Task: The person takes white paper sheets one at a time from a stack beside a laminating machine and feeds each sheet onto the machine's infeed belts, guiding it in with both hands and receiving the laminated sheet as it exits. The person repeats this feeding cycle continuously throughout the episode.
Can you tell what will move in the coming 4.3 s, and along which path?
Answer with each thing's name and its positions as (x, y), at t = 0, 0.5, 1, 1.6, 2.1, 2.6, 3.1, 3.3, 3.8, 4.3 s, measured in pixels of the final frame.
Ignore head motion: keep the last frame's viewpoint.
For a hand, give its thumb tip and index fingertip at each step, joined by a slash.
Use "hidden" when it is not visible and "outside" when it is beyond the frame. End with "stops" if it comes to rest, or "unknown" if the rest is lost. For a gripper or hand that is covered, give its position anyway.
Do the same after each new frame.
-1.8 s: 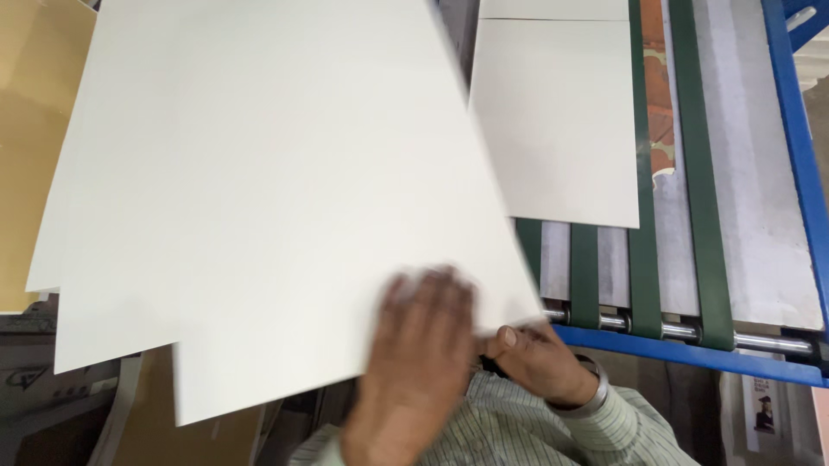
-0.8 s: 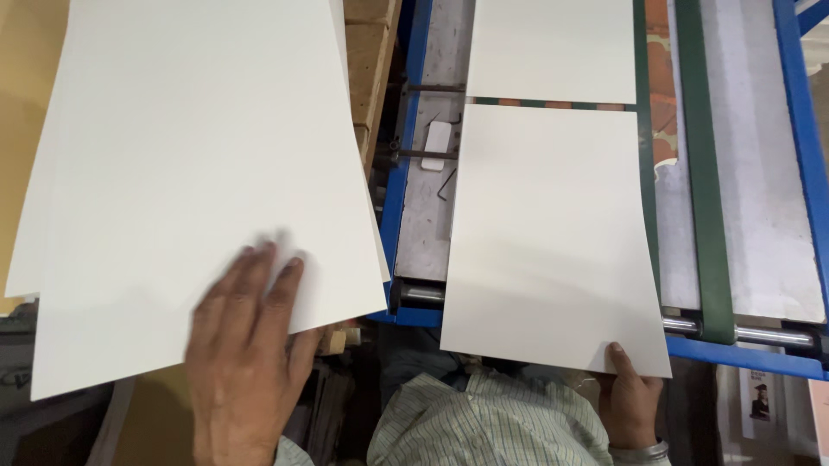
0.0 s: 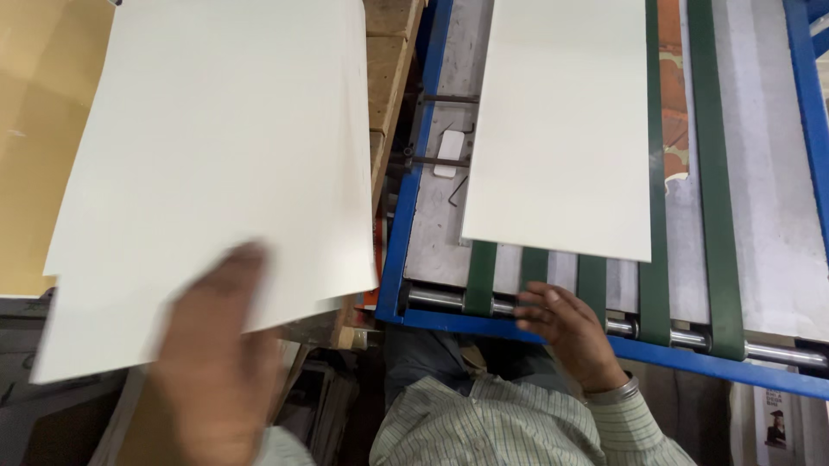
white paper sheet: (214, 162) (451, 160) (579, 238) (567, 185) (557, 70) (557, 70) (557, 70) (557, 70) hidden hidden
white paper sheet: hidden (198, 164) (230, 155) (238, 156) (337, 183) (575, 185) (560, 252) (554, 223) (540, 139) (540, 139)
white paper sheet: hidden hidden hidden hidden (134, 179) (134, 179) (218, 159) (221, 166) stops
left hand: (266, 316)/(256, 251) (402, 320)/(367, 268) (319, 291)/(306, 249) (324, 291)/(308, 252) (463, 305)/(459, 249) (359, 230)/(328, 183) (302, 258)/(306, 244) (302, 269)/(308, 265) (314, 293)/(314, 269) (264, 288)/(270, 236)
right hand: (553, 293)/(530, 286) (587, 260)/(584, 242) (647, 354)/(656, 336) (620, 283)/(608, 275) (556, 289)/(522, 264) (661, 272)/(667, 257) (629, 377)/(635, 361) (619, 352)/(619, 340) (583, 295)/(565, 292) (527, 309)/(499, 292)

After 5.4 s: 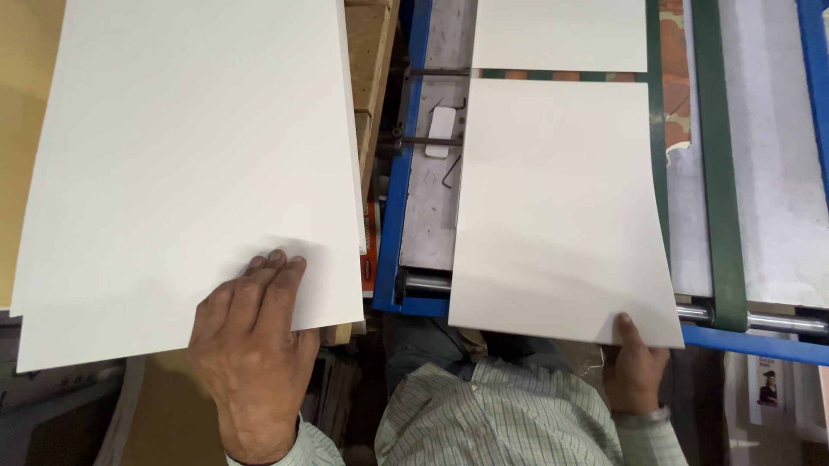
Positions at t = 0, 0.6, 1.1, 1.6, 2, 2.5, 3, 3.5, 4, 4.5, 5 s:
white paper sheet: (561, 201) (567, 100) (567, 100) (567, 100) (567, 100) hidden hidden hidden hidden hidden hidden
white paper sheet: (194, 162) (182, 163) (366, 189) (572, 196) (559, 198) (561, 113) (561, 113) (561, 113) (561, 113) hidden hidden
white paper sheet: hidden hidden (112, 157) (184, 148) (187, 150) (181, 153) (336, 195) (583, 175) (558, 204) (554, 114) (554, 114)
white paper sheet: hidden hidden hidden hidden hidden hidden (104, 157) (193, 148) (191, 155) (189, 154) (324, 190)
left hand: (306, 301)/(296, 261) (278, 293)/(269, 244) (469, 358)/(433, 292) (300, 272)/(290, 238) (289, 284)/(288, 251) (265, 274)/(265, 233) (511, 351)/(489, 290) (311, 271)/(301, 229) (297, 286)/(295, 251) (293, 280)/(287, 240) (514, 351)/(491, 286)
right hand: (625, 315)/(629, 301) (555, 267)/(537, 260) (553, 267)/(539, 241) (663, 310)/(667, 292) (639, 315)/(638, 301) (592, 264)/(573, 259) (529, 274)/(511, 245) (667, 271)/(675, 256) (632, 320)/(636, 308) (581, 265)/(561, 262) (530, 277)/(491, 272)

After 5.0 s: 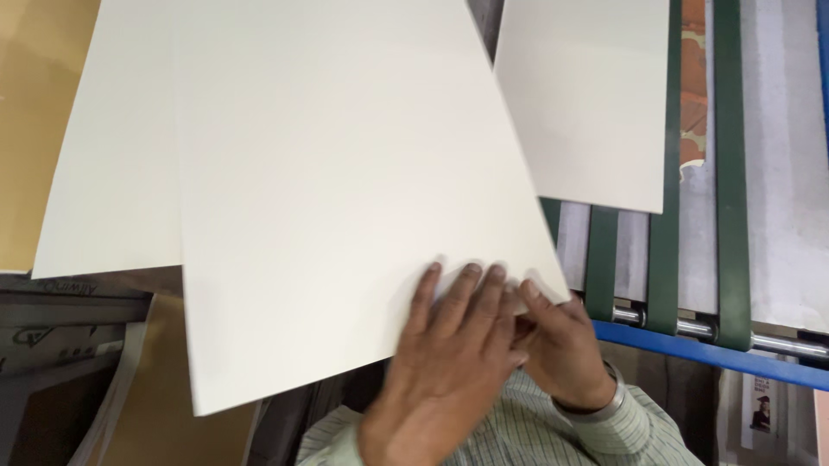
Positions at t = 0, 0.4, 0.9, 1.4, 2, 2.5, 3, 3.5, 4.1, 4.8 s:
white paper sheet: (350, 175) (536, 160) (569, 228) (576, 159) (587, 33) (587, 33) (587, 33) hidden hidden hidden
white paper sheet: (123, 136) (123, 136) (214, 138) (218, 137) (372, 176) (593, 170) (571, 226) (578, 147) (582, 35) (582, 35)
white paper sheet: hidden hidden hidden hidden (131, 139) (217, 136) (217, 134) (220, 141) (352, 172) (581, 225)
white paper sheet: hidden hidden hidden hidden hidden hidden hidden hidden (122, 131) (213, 138)
left hand: (518, 352)/(499, 286) (342, 264)/(309, 212) (303, 275)/(297, 241) (309, 284)/(305, 257) (485, 333)/(483, 286) (318, 268)/(311, 220) (309, 273)/(307, 236) (327, 275)/(314, 229) (506, 342)/(483, 282) (311, 263)/(313, 232)
right hand: (537, 281)/(498, 273) (661, 276)/(659, 268) (649, 365)/(646, 351) (619, 280)/(604, 275) (528, 310)/(504, 275) (651, 280)/(661, 267) (616, 345)/(625, 332) (603, 260)/(586, 257) (536, 285)/(508, 258) (661, 349)/(665, 331)

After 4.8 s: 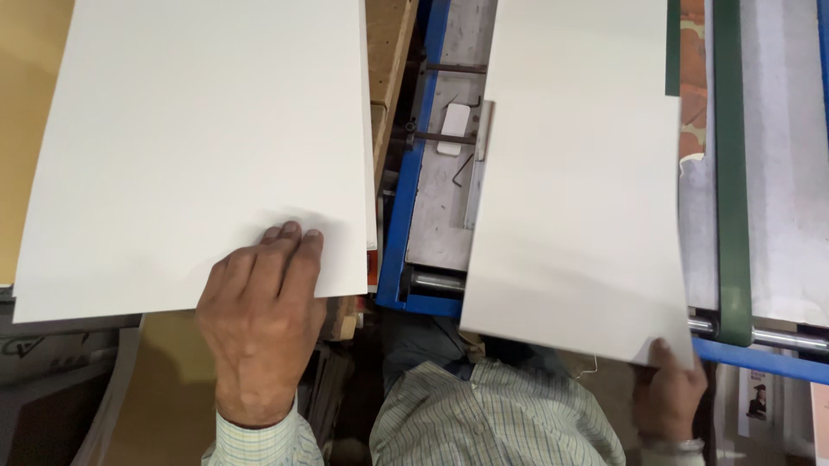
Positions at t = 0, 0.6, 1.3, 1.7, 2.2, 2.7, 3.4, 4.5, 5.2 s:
white paper sheet: (579, 220) (574, 159) (603, 93) (603, 93) (603, 93) hidden hidden hidden hidden
white paper sheet: (201, 142) (207, 140) (377, 160) (564, 151) (567, 234) (575, 145) (607, 82) (607, 82) hidden
white paper sheet: hidden hidden (119, 134) (203, 127) (198, 143) (206, 135) (402, 169) (576, 180) (588, 105)
white paper sheet: hidden hidden hidden hidden hidden hidden (131, 141) (204, 140) (342, 181)
left hand: (306, 267)/(307, 236) (317, 272)/(312, 231) (518, 364)/(506, 293) (339, 252)/(316, 207) (302, 277)/(307, 245) (324, 275)/(313, 233) (485, 355)/(464, 291) (322, 277)/(314, 242) (499, 330)/(487, 281)
right hand: (660, 342)/(663, 324) (638, 265)/(625, 258) (532, 288)/(506, 268) (649, 265)/(653, 254) (635, 359)/(642, 344) (617, 253)/(599, 251) (560, 266)/(556, 240) (630, 281)/(628, 274) (538, 313)/(504, 275)

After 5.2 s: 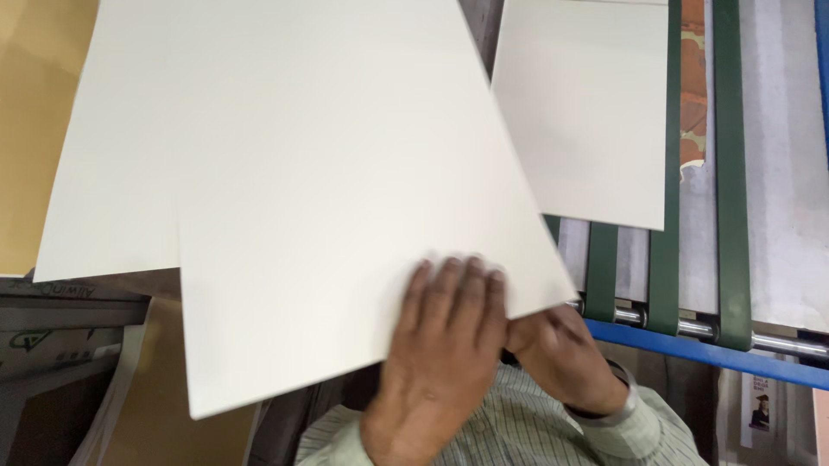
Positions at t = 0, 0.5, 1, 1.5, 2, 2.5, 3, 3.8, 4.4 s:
white paper sheet: (350, 175) (556, 158) (571, 239) (574, 156) outside outside outside outside hidden
white paper sheet: (123, 136) (123, 136) (214, 139) (222, 108) (238, 108) (549, 139) (572, 233) (633, 4) (633, 4)
white paper sheet: hidden hidden hidden hidden hidden (227, 88) (229, 102) (214, 100) (444, 163)
left hand: (500, 330)/(489, 281) (344, 260)/(319, 206) (298, 279)/(305, 249) (314, 284)/(314, 244) (339, 263)/(334, 209) (350, 238)/(332, 191) (314, 266)/(324, 236) (241, 259)/(247, 220) (412, 296)/(390, 244)
right hand: (539, 313)/(506, 277) (653, 268)/(658, 255) (635, 363)/(642, 352) (614, 258)/(604, 253) (510, 272)/(481, 254) (617, 232)/(618, 221) (620, 349)/(625, 341) (573, 257)/(556, 250) (577, 249)/(576, 231)

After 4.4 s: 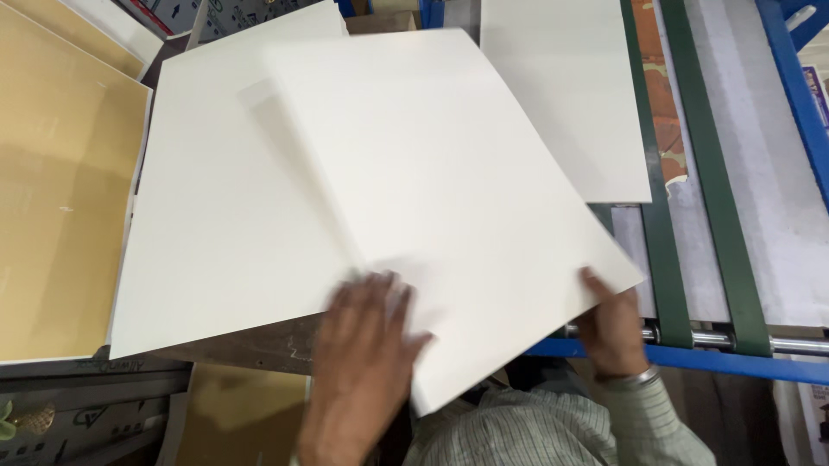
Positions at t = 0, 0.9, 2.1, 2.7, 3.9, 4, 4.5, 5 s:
white paper sheet: (447, 207) (572, 228) (559, 88) (559, 88) hidden hidden hidden hidden
white paper sheet: (214, 201) (248, 188) (410, 198) (580, 247) (559, 122) stops
white paper sheet: hidden hidden (196, 208) (246, 191) (353, 212) (375, 210) (589, 198) (574, 222)
white paper sheet: hidden hidden hidden hidden (172, 217) (172, 217) (253, 196) (244, 199)
left hand: (430, 335)/(404, 289) (347, 336)/(345, 293) (448, 368)/(433, 320) (344, 328)/(341, 295) (542, 358)/(508, 288) (511, 361)/(471, 298) (343, 311)/(341, 275) (330, 328)/(333, 296)
right hand: (587, 272)/(585, 254) (645, 324)/(642, 320) (569, 277)/(561, 265) (671, 357)/(674, 345) (532, 307)/(499, 296) (550, 288)/(527, 276) (688, 297)/(687, 283) (673, 327)/(671, 323)

